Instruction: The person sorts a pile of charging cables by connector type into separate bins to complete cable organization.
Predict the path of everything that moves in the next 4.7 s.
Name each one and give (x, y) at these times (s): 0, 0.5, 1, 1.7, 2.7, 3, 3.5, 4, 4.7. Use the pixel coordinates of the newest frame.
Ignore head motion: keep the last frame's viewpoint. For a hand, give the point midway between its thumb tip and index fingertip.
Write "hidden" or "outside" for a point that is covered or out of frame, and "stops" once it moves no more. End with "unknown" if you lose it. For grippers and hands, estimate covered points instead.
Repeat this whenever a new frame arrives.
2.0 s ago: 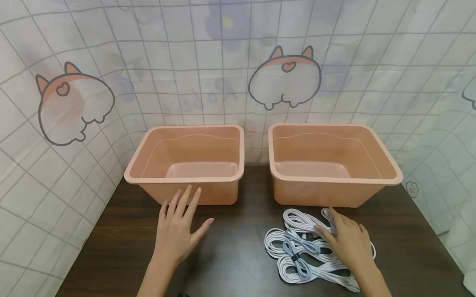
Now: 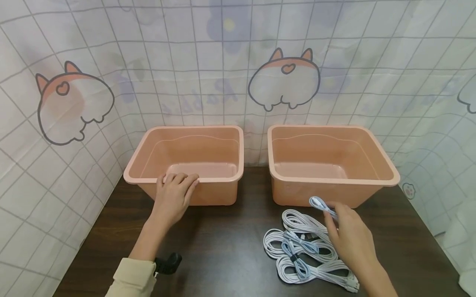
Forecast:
small light blue coiled cable: (325, 208) (313, 194) (294, 183) (276, 170) (254, 152) (249, 155) (237, 151) (229, 144) (178, 173)
right hand: (321, 207) (311, 194) (293, 184) (273, 170) (257, 154) (252, 152) (241, 148) (231, 141) (220, 135)

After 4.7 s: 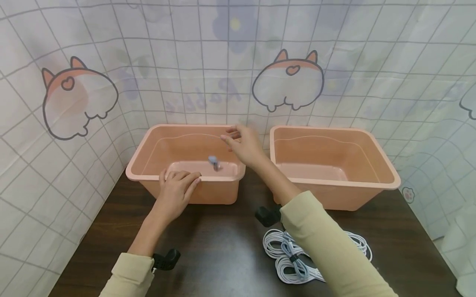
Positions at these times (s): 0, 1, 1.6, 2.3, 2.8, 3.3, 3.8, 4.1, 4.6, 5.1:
light blue cable with black strap: (294, 257) (294, 257) (294, 257) (294, 257) (294, 257) (294, 258) (293, 254) (289, 246) (284, 235) (280, 224)
left hand: (202, 177) (202, 178) (202, 178) (197, 175) (191, 178) stops
right hand: (223, 134) (248, 172) (266, 196) (285, 222) (286, 238) (286, 249) (286, 249) (283, 243) (278, 231) (274, 221)

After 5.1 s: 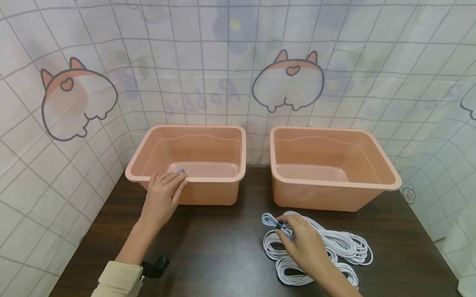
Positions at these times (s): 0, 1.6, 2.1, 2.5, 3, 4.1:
light blue cable with black strap: (280, 225) (259, 187) (252, 173) (245, 161) (237, 146) (218, 130)
right hand: (275, 222) (256, 185) (249, 172) (242, 161) (236, 147) (217, 133)

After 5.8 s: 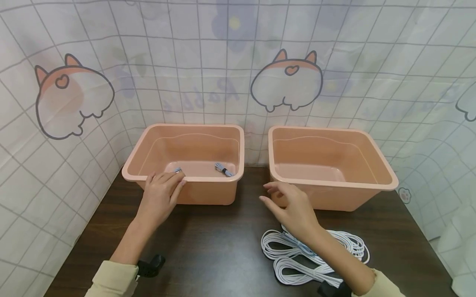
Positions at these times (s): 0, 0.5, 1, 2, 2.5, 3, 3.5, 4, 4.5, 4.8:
light blue cable with white plugs: (300, 244) (300, 244) (300, 244) (300, 242) (301, 240) (294, 229) (284, 215) (272, 199) (263, 187) (259, 182)
right hand: (262, 190) (278, 211) (288, 228) (290, 237) (291, 237) (285, 226) (276, 212) (266, 198) (259, 187) (255, 182)

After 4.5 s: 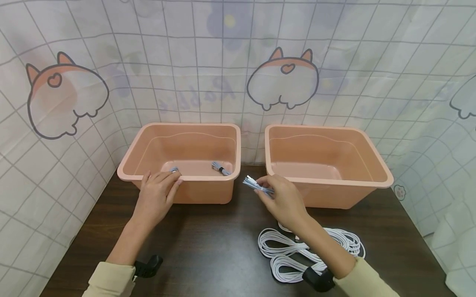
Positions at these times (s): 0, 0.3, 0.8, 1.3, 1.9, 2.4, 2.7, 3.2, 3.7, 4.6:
light blue cable with white plugs: (259, 186) (255, 181) (247, 171) (240, 163) (232, 154) (226, 147) (222, 145) (217, 143) (191, 167) (191, 167)
right hand: (255, 186) (252, 181) (244, 172) (237, 163) (231, 155) (225, 147) (221, 145) (217, 143) (223, 149) (260, 186)

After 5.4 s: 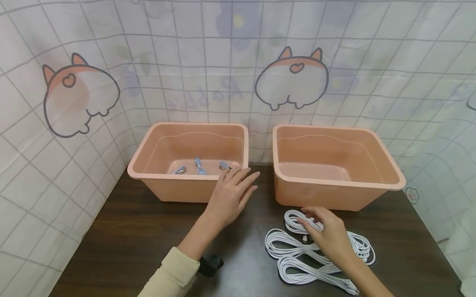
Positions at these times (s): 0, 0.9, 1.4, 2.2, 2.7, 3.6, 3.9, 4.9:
large white coiled cable: (316, 228) (318, 229) (318, 228) (317, 226) (317, 227) (327, 225) (332, 218) (337, 178)
left hand: (257, 179) (282, 177) (289, 176) stops
right hand: (297, 213) (306, 223) (307, 225) (307, 224) (308, 225) (324, 222) (332, 219) (338, 181)

